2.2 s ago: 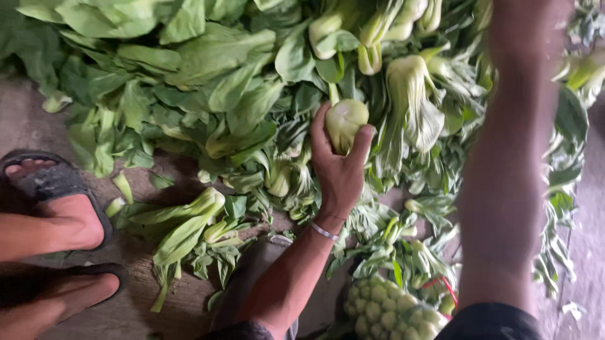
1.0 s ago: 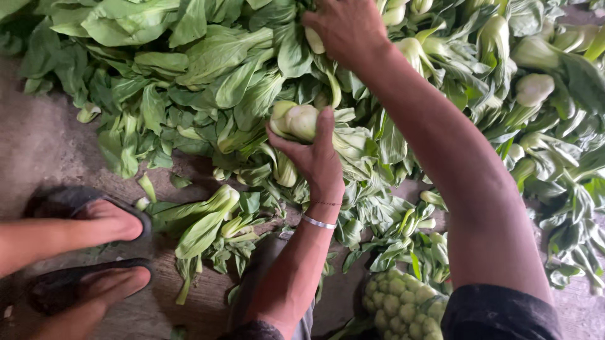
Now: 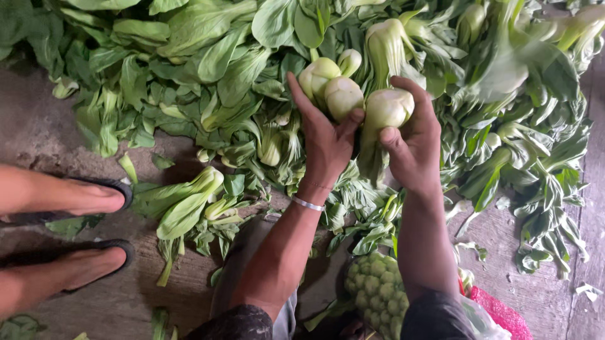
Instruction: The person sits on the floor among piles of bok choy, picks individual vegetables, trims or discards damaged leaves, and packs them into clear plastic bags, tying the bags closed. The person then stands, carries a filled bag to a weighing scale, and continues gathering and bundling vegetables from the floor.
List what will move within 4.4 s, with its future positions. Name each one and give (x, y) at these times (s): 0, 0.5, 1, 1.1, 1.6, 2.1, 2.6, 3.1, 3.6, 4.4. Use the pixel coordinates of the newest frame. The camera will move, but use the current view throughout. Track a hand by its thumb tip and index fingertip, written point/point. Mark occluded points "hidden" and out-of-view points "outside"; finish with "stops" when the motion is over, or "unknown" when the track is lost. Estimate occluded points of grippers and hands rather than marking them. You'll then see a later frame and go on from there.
bunch of bok choy: (333, 90) (355, 96) (323, 116) (321, 116) (327, 106) (385, 125) (480, 209) (535, 327) outside outside
left hand: (365, 109)/(289, 77) (354, 119)/(301, 86) (269, 121)/(308, 85) (265, 123)/(307, 87) (298, 133)/(310, 86) (399, 137)/(333, 88) (441, 257)/(439, 145) outside/(527, 258) outside outside
right hand: (382, 138)/(394, 82) (366, 119)/(395, 82) unknown

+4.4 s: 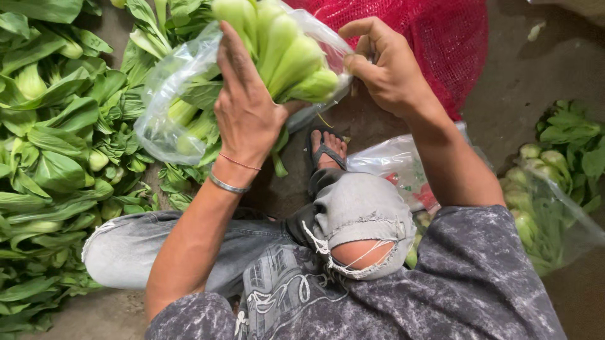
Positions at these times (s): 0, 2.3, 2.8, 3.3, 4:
bunch of bok choy: (279, 55) (293, 89) (315, 84) (313, 75) (266, 84)
clear plastic bag of bok choy: (232, 90) (251, 83) (252, 89) (241, 92) (214, 90)
left hand: (310, 100)/(218, 33) (296, 75)/(279, 27) (312, 75)/(299, 24) (350, 89)/(322, 34) (305, 97)/(296, 86)

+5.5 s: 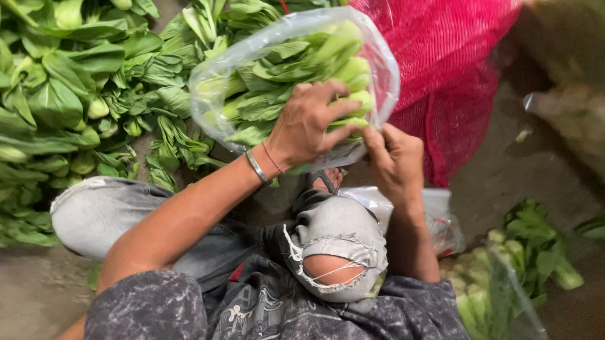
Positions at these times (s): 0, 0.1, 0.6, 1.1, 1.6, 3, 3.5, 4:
bunch of bok choy: (317, 80) (327, 85) (326, 106) (345, 95) (362, 91) hidden hidden hidden
clear plastic bag of bok choy: (293, 85) (293, 86) (301, 86) (332, 58) (317, 60) (207, 90) (268, 82) (318, 100)
bok choy head: hidden hidden hidden hidden hidden outside outside (236, 65)
left hand: (353, 118)/(353, 95) (345, 82)/(332, 58) (354, 58)/(360, 31) (373, 30)/(383, 22) (382, 17)/(392, 13) (180, 173)/(182, 185) (268, 56)/(266, 44) (366, 83)/(375, 42)
right hand: (367, 123)/(373, 141) (375, 107)/(393, 115) (394, 44)/(388, 48) outside outside outside unknown

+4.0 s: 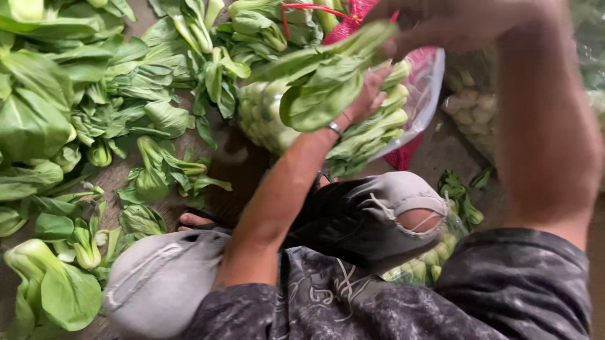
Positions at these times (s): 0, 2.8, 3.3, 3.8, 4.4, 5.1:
clear plastic bag of bok choy: (340, 109) (347, 103) (322, 98) (331, 85) (333, 94) (361, 98)
bok choy head: (326, 76) (358, 64) (330, 65) hidden hidden hidden
left hand: (389, 93)/(392, 64) (374, 62)/(370, 44) (360, 36)/(350, 47) (374, 26)/(370, 22) (363, 56)/(353, 51) (360, 74)/(362, 57)

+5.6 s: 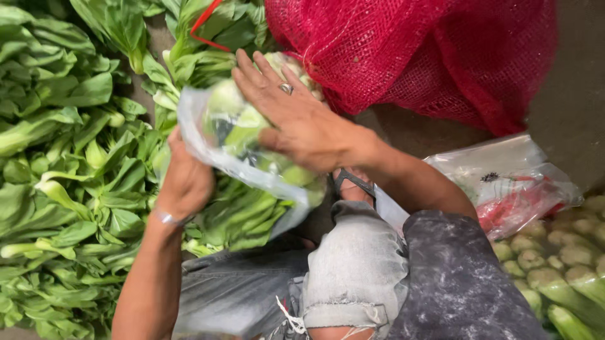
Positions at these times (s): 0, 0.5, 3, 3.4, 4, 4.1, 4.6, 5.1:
clear plastic bag of bok choy: (251, 151) (250, 144) (221, 120) (256, 105) (243, 87) (231, 90) (220, 114) (229, 68)
left hand: (217, 147)/(225, 122) (226, 137)/(210, 109) unknown
right hand: (254, 133)/(242, 63) (278, 89)/(250, 21) (202, 114)/(157, 94) (228, 131)/(214, 102) (186, 74)/(193, 24) (178, 83)/(177, 24) (256, 161)/(177, 110) (289, 77)/(264, 57)

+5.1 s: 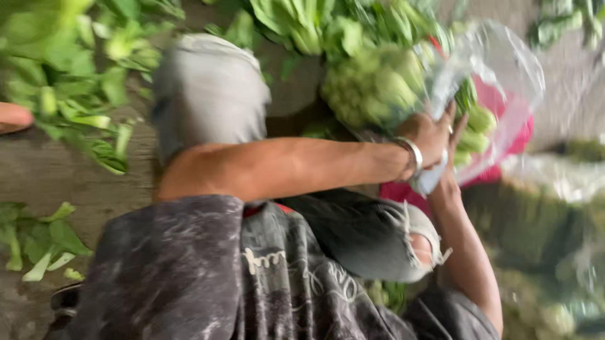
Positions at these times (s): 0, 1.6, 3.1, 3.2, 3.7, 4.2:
clear plastic bag of bok choy: (430, 99) (366, 40) stops
left hand: (453, 110)/(441, 150) outside outside outside outside outside
right hand: (416, 134)/(422, 113) outside outside outside outside outside

